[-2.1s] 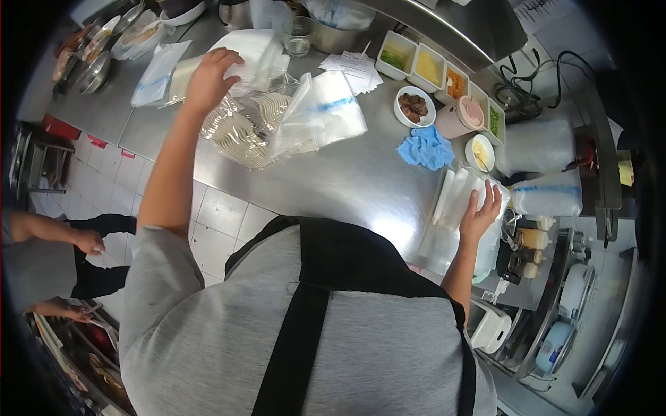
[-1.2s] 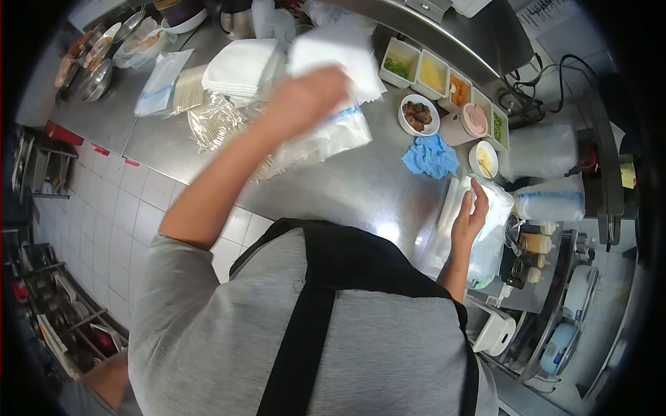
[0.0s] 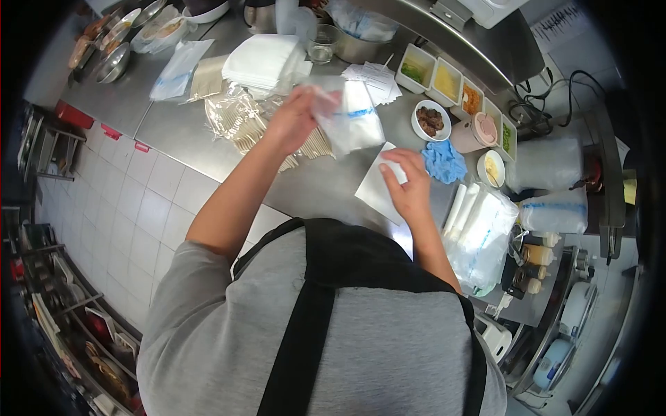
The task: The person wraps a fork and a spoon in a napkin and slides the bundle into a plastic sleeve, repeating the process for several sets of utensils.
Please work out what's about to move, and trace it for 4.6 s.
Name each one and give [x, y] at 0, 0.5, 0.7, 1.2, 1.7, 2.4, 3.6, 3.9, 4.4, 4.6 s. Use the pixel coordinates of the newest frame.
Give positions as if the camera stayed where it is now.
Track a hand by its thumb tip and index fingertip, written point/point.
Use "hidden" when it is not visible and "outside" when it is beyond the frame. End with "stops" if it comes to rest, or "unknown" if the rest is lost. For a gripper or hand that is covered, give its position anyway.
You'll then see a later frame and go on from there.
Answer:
white paper napkin: [386, 184] [394, 181] [394, 181] [394, 181] [394, 181] [394, 181] [394, 181] [394, 181] [400, 177] [400, 171]
cream plastic fork: hidden [320, 132] [325, 133] [397, 185] [394, 183] [397, 182] [354, 190] [401, 178] [397, 179] hidden
cream plastic spoon: hidden hidden hidden hidden hidden hidden [288, 123] [337, 145] [394, 174] hidden
left hand: [309, 90]/[318, 86] [286, 164]/[290, 158] [289, 159]/[293, 152] [297, 144]/[300, 135] [292, 139]/[295, 135] [300, 150]/[308, 145] [296, 123]/[303, 118] [344, 181]/[354, 176] [373, 196]/[373, 190] [394, 178]/[397, 157]
right hand: [381, 171]/[382, 158] [332, 160]/[336, 151] [342, 163]/[346, 161] [407, 215]/[413, 210] [401, 199]/[406, 197] [401, 198]/[406, 198] [365, 205]/[369, 202] [407, 194]/[411, 190] [388, 210]/[397, 201] [410, 183]/[416, 181]

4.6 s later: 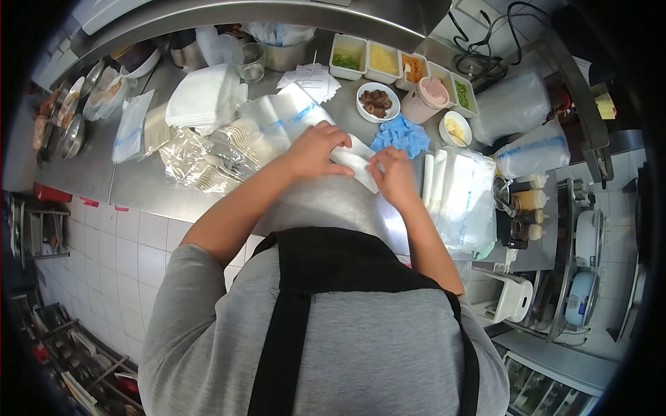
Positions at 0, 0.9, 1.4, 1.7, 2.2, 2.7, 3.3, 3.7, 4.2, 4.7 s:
white paper napkin: [356, 161] [383, 181] [406, 207] [410, 221] [409, 224] [382, 195] [367, 176] [369, 194] [375, 203] [383, 200]
clear plastic sleeve with blue stripe: [279, 121] [274, 126] [400, 160] [318, 172] [307, 182] [314, 188] [322, 192] [321, 195] [318, 198] [340, 199]
left hand: [349, 170]/[347, 149] [254, 123]/[242, 120] [384, 160]/[380, 139] [285, 136]/[287, 130] [354, 193]/[350, 185] [347, 189]/[344, 182] [338, 188]/[337, 183] [349, 191]/[346, 186] [352, 200]/[345, 194] [331, 188]/[328, 184]
right hand: [369, 170]/[374, 166] [389, 182]/[393, 150] [414, 211]/[411, 192] [417, 226]/[410, 220] [415, 229]/[407, 223] [385, 200]/[377, 194] [352, 193]/[361, 179] [350, 213]/[364, 199] [355, 218]/[369, 208] [377, 204]/[383, 204]

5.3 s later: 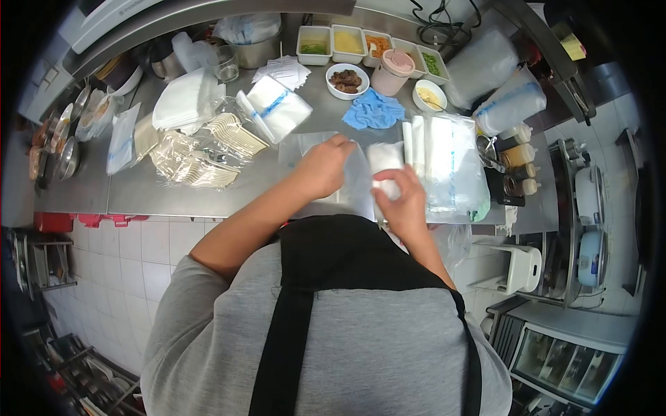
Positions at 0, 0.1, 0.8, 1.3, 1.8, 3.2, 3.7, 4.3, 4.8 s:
white paper napkin: [386, 166] [369, 185] [353, 163] [336, 176] [323, 171] [449, 138] stops
clear plastic sleeve with blue stripe: [333, 170] [338, 153] [360, 168] [356, 167] [345, 170] [455, 155] [455, 162] stops
left hand: [336, 168]/[353, 147] [351, 175]/[372, 152] [376, 225]/[414, 213] [332, 145]/[333, 115] [324, 128]/[330, 113] [433, 118]/[439, 101] [325, 173]/[330, 153] [256, 189]/[257, 175] [177, 129]/[177, 120]
right hand: [376, 190]/[380, 180] [369, 204]/[367, 188] [358, 178]/[357, 161] [351, 195]/[342, 181] [348, 192]/[328, 179] [472, 147]/[473, 139] [421, 140]/[442, 120] [313, 118]/[315, 108] [279, 143]/[279, 136]

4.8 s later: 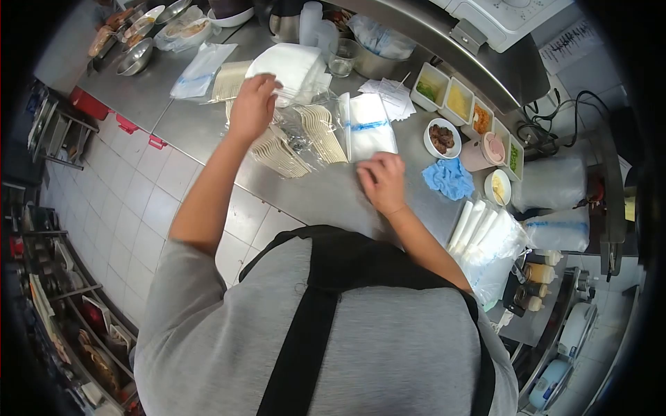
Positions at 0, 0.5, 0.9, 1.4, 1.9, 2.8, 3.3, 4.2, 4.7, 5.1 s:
cream plastic fork: hidden [335, 133] [395, 195] [419, 210] [375, 201] [381, 198] [432, 196] hidden hidden hidden
cream plastic spoon: hidden hidden [308, 166] [378, 210] [373, 202] [379, 200] [431, 197] hidden hidden hidden
white paper napkin: [286, 64] [286, 64] [286, 64] [286, 64] [289, 65] [287, 67] [377, 115] [398, 198] [398, 197] [396, 208]
left hand: [274, 99]/[279, 90] [302, 168]/[302, 162] [310, 174]/[310, 169] [392, 224]/[392, 224] [285, 53]/[291, 47] [270, 82]/[275, 76] [376, 137]/[385, 132] [390, 207]/[399, 201] [400, 185]/[403, 180] [421, 181]/[428, 179]
right hand: [364, 169]/[367, 162] [344, 149]/[349, 151] [410, 212]/[410, 213] [420, 224]/[424, 219] [385, 213]/[386, 205] [390, 209]/[391, 203] [433, 214]/[437, 209] [406, 205]/[407, 202] [410, 196]/[417, 191] [410, 208]/[416, 199]

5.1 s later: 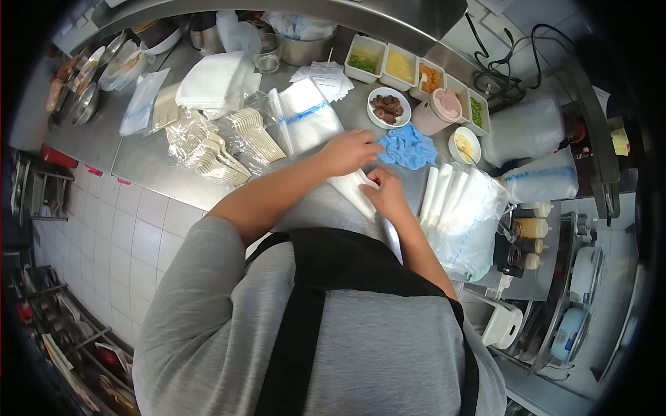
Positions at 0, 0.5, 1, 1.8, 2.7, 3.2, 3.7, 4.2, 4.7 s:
white paper napkin: [356, 190] [379, 210] [378, 202] [385, 198] [376, 180] [359, 140] [298, 124] [324, 121] [383, 147]
clear plastic sleeve with blue stripe: [306, 114] [306, 114] [305, 115] [305, 116] [304, 118] [303, 115] [251, 132] [258, 115] [263, 104]
left hand: [369, 158]/[377, 154] [375, 145]/[370, 130] [307, 112]/[303, 112] [307, 119]/[305, 115] [306, 114]/[298, 107] [283, 111]/[291, 100] [233, 134]/[223, 126] [240, 112]/[230, 114] [339, 107]/[354, 112]
right hand: [364, 189]/[370, 178] [390, 214]/[393, 192] [390, 208]/[376, 202] [385, 202]/[382, 198] [381, 186]/[370, 178] [352, 148]/[349, 139] [285, 136]/[289, 125] [313, 115]/[319, 116] [375, 157]/[379, 145]

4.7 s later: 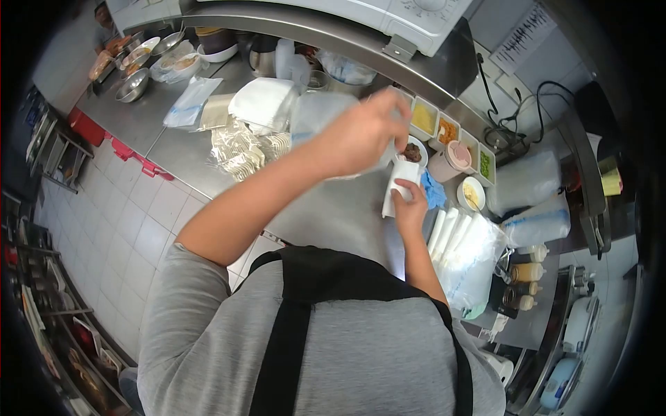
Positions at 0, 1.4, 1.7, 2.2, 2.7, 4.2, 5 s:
white paper napkin: [402, 185] [384, 231] [378, 230] [369, 219] [409, 211] [373, 244] [356, 222]
clear plastic sleeve with blue stripe: [328, 125] [373, 211] [374, 212] [362, 206] [408, 217] [381, 240] [372, 227]
left hand: [382, 138]/[392, 143] [376, 262]/[388, 250] [384, 259]/[395, 250] [381, 255]/[391, 248] [392, 296]/[401, 293] [383, 202]/[391, 194] [366, 200]/[373, 197]
right hand: [395, 191]/[399, 182] [383, 248]/[387, 235] [379, 251]/[380, 241] [375, 242]/[371, 227] [399, 229]/[411, 204] [384, 259]/[375, 247] [365, 245]/[357, 223]

